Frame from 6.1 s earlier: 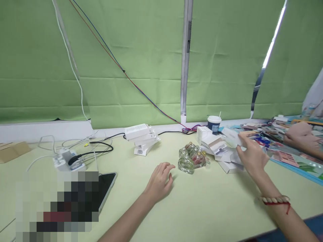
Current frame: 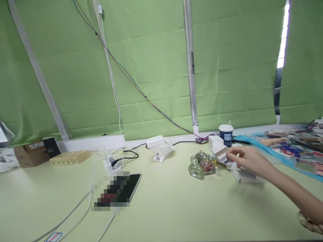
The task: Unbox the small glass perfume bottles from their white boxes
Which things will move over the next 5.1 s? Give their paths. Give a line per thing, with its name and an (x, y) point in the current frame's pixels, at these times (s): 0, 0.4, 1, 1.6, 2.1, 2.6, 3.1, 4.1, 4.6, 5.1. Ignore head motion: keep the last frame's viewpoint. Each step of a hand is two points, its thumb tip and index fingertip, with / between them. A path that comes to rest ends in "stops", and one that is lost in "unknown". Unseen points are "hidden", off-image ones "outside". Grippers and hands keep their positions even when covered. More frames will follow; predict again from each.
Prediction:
small white perfume box: (216, 143) (216, 143) (208, 144) (175, 153) (170, 162) (170, 164) (170, 162) (168, 161) (171, 161) (174, 162)
right hand: (227, 154)/(230, 161) (204, 143)/(204, 139) (207, 142)/(207, 141) (178, 150)/(176, 148) (175, 164)/(169, 157) (174, 164)/(172, 165) (176, 166)/(177, 166) (177, 159)/(172, 159) (175, 161)/(175, 162) (181, 160)/(179, 161)

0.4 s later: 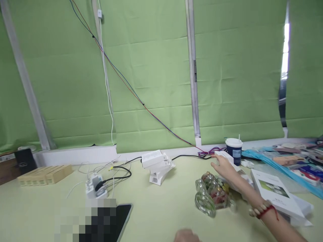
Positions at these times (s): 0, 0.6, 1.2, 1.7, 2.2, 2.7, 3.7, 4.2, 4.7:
small white perfume box: (224, 159) (216, 161) (178, 177) (172, 191) (172, 192) (172, 189) (170, 188) (174, 188) (178, 191)
right hand: (214, 163)/(213, 157) (215, 160)/(214, 158) (183, 174)/(180, 170) (179, 196)/(172, 183) (178, 196)/(176, 196) (181, 197)/(182, 197) (183, 187)/(176, 187) (180, 191)/(179, 191) (188, 188)/(185, 189)

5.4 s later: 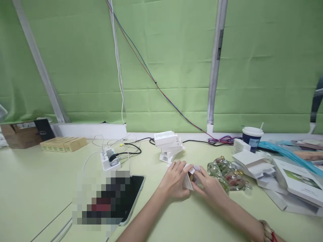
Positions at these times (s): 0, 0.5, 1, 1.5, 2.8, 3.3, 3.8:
small white perfume box: (190, 177) (192, 191) (191, 194) (194, 195) (184, 195) (181, 185) (180, 184)
small gold-capped glass perfume bottle: (192, 177) (194, 181) (197, 185) hidden (199, 183) (204, 184) (204, 181)
left hand: (187, 186)/(192, 166) (190, 207)/(198, 177) (190, 206)/(196, 175) (199, 210)/(200, 187) (190, 198)/(190, 190) (191, 185)/(185, 174) (184, 171)/(180, 170)
right hand: (194, 179)/(193, 178) (196, 190)/(193, 188) (197, 185)/(194, 188) (197, 189)/(194, 190) (200, 182)/(198, 182) (203, 187)/(203, 185) (207, 187)/(202, 176)

